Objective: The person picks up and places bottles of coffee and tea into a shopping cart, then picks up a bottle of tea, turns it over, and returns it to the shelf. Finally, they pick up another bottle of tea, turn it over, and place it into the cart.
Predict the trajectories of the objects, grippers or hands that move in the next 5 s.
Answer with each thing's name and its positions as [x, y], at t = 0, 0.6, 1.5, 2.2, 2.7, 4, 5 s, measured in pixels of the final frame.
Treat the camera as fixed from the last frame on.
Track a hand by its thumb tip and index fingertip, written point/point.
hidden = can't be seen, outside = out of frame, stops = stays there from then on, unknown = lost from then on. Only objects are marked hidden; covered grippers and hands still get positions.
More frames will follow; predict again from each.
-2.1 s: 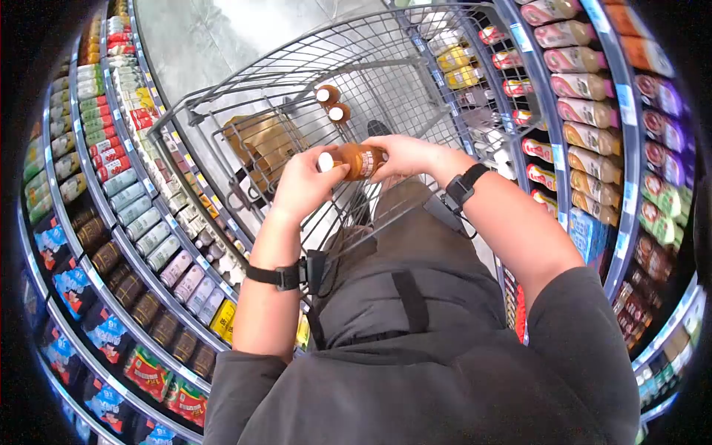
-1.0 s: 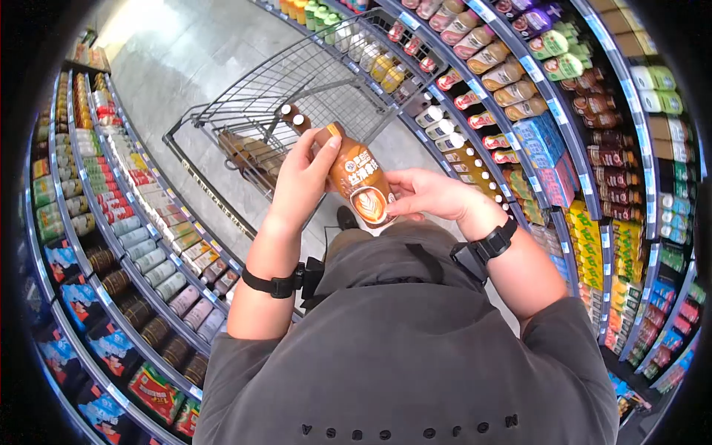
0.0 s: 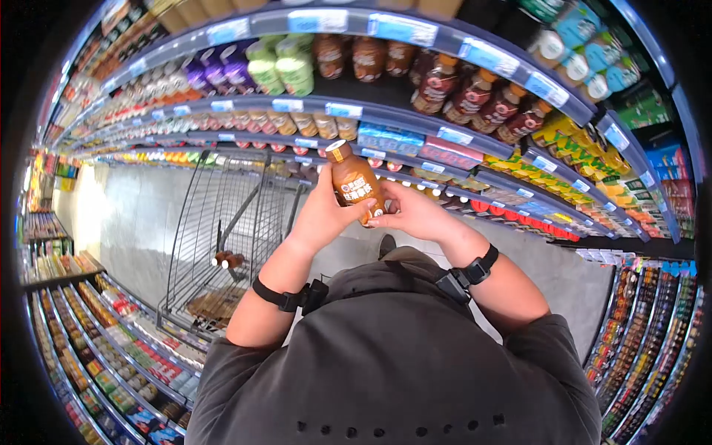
brown latte bottle with white cap: [355, 181] [379, 122] [345, 77] [333, 77] [326, 76] stops
left hand: [371, 203]/[345, 164] [395, 145]/[360, 101] [352, 93]/[334, 58] [333, 100]/[318, 68] [318, 109]/[315, 83] [243, 266]/[224, 255] [206, 382]/[199, 375]
right hand: [371, 221]/[367, 191] [398, 164]/[391, 122] [357, 107]/[367, 77] [350, 106]/[354, 80] [343, 98]/[345, 76] [398, 179]/[393, 186] [215, 298]/[227, 306]

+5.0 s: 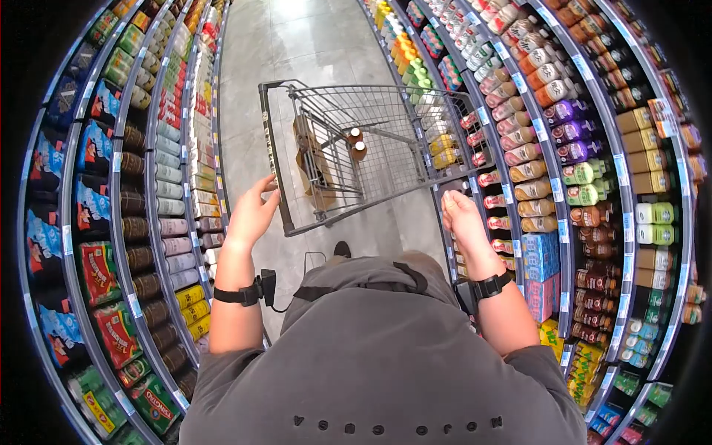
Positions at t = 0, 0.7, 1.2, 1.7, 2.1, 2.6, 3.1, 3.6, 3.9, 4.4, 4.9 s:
brown latte bottle with white cap: [358, 150] [358, 150] [358, 150] [360, 148] [363, 153] [378, 149] [374, 151] [388, 191] [423, 197] [515, 248] [565, 297]
left hand: [276, 193]/[272, 176] [326, 144]/[323, 136] [363, 149]/[353, 149] [367, 147]/[354, 148] [367, 155]/[357, 156] [376, 149]/[368, 149] [361, 127]/[365, 137] [385, 170]/[384, 153] [420, 223]/[423, 172] [498, 272]/[510, 226] [546, 310]/[559, 288]
right hand: [445, 192]/[445, 209] [416, 133]/[419, 147] [378, 147]/[382, 152] [372, 153]/[366, 145] [372, 161]/[367, 151] [380, 160]/[375, 150] [378, 152]/[368, 160] [397, 219]/[383, 209] [422, 234]/[411, 214] [508, 275]/[492, 258] [545, 315]/[547, 296]

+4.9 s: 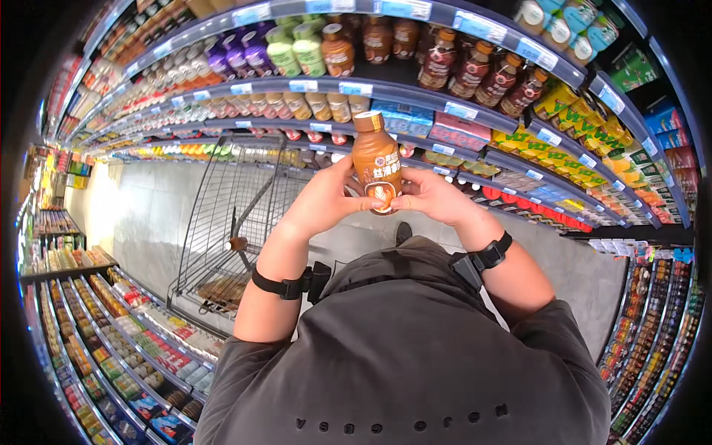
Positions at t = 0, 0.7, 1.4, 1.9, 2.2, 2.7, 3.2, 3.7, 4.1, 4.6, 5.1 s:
brown latte bottle with white cap: [377, 162] [400, 99] [389, 56] [384, 65] [380, 62] [372, 57] stops
left hand: [378, 206]/[371, 160] [419, 126]/[393, 92] [397, 71]/[382, 47] [387, 77]/[376, 61] [379, 77]/[368, 57] [367, 87]/[355, 65] [344, 93]/[347, 76] [298, 110]/[298, 94] [293, 214]/[288, 202] [256, 261]/[249, 247] [208, 338]/[202, 328]
right hand: [390, 204]/[378, 180] [416, 128]/[410, 93] [398, 86]/[406, 53] [397, 87]/[399, 58] [395, 89]/[399, 59] [387, 87]/[389, 58] [382, 83]/[385, 58] [398, 96]/[386, 83] [417, 147]/[403, 144] [382, 177]/[373, 178] [253, 261]/[253, 260]

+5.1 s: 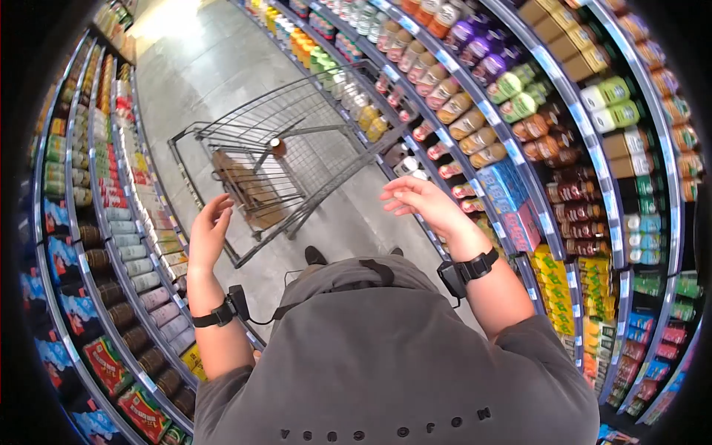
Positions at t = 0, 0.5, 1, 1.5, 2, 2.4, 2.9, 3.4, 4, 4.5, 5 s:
brown latte bottle with white cap: [278, 147] [278, 147] [278, 147] [278, 147] [278, 147] [279, 147] [296, 138] [289, 134] [271, 172] [322, 184] [454, 213]
left hand: [229, 211]/[228, 196] [216, 216]/[216, 203] [232, 166]/[232, 156] [278, 141]/[272, 139] [279, 147]/[269, 148] [284, 144]/[272, 143] [296, 128]/[293, 130] [281, 125]/[277, 122] [272, 201]/[266, 167] [318, 212]/[322, 171] [457, 243]/[457, 210]
right hand: [397, 193]/[386, 190] [343, 185]/[336, 184] [312, 121]/[304, 127] [299, 135]/[296, 141] [292, 146]/[288, 139] [288, 148]/[283, 139] [300, 141]/[295, 134] [288, 126]/[288, 137] [279, 172]/[278, 176] [337, 191]/[332, 186] [469, 230]/[460, 218]

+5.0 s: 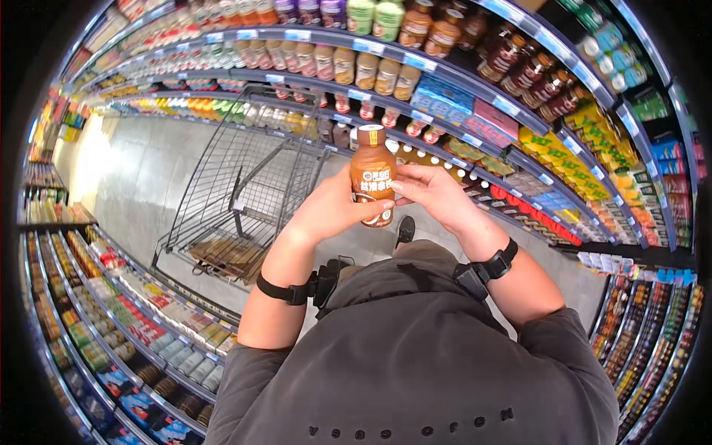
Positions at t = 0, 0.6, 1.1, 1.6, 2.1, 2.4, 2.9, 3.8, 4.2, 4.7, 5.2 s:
brown latte bottle with white cap: [373, 176] [487, 116] [490, 70] [478, 54] [477, 52] [475, 49] [471, 44] stops
gray wire shopping cart: [243, 195] [243, 195] [243, 195] [243, 195] [243, 195] [243, 195] [243, 195] [243, 195] [247, 184] [248, 186] [257, 192]
left hand: [387, 208]/[374, 171] [486, 138]/[479, 105] [485, 86]/[485, 51] [474, 70]/[466, 40] [477, 68]/[460, 42] [475, 67]/[457, 44] [462, 68]/[453, 48] [291, 129]/[282, 121] [295, 208]/[279, 202] [290, 211]/[280, 192] [294, 223]/[292, 200]
right hand: [394, 185]/[384, 175] [504, 151]/[497, 114] [502, 102]/[501, 66] [483, 81]/[490, 53] [479, 69]/[482, 51] [478, 64]/[477, 50] [475, 59]/[473, 48] [480, 67]/[477, 54] [504, 122]/[490, 113] [508, 210]/[498, 201] [492, 243]/[482, 234]

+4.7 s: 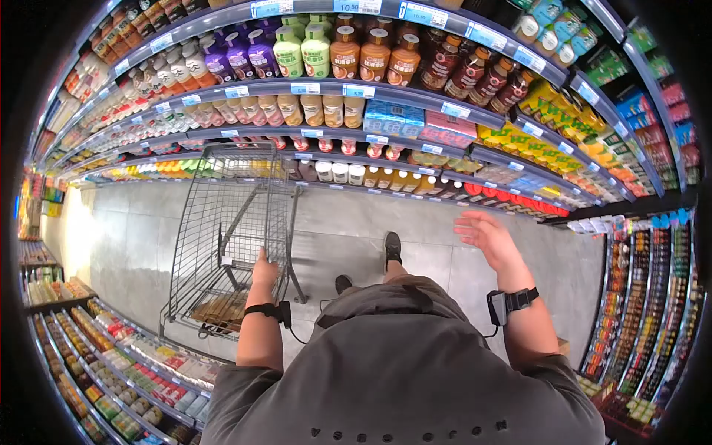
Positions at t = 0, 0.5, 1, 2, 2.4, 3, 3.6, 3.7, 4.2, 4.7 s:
gray wire shopping cart: [230, 243] [238, 248] [275, 250] [300, 248] [318, 247] [366, 76] stops
dark red bottle with orange cap: [439, 65] [439, 65] [439, 65] [439, 65] [439, 65] [439, 65] [443, 72] [443, 72] [447, 71] [466, 151]
left hand: [272, 262]/[259, 246] [279, 272]/[272, 251] [319, 273]/[314, 252] [339, 275]/[332, 255] [345, 240]/[335, 223] [443, 87]/[443, 67] [452, 66]/[445, 55] [458, 63]/[449, 54] [470, 66]/[460, 47] [504, 140]/[491, 126]
right hand: [474, 221]/[463, 214] [463, 259]/[452, 252] [502, 259]/[492, 254] [553, 245]/[545, 242] [553, 230]/[545, 225] [530, 146]/[516, 134] [474, 76]/[466, 52] [472, 84]/[463, 59] [490, 92]/[473, 62] [496, 162]/[466, 141]

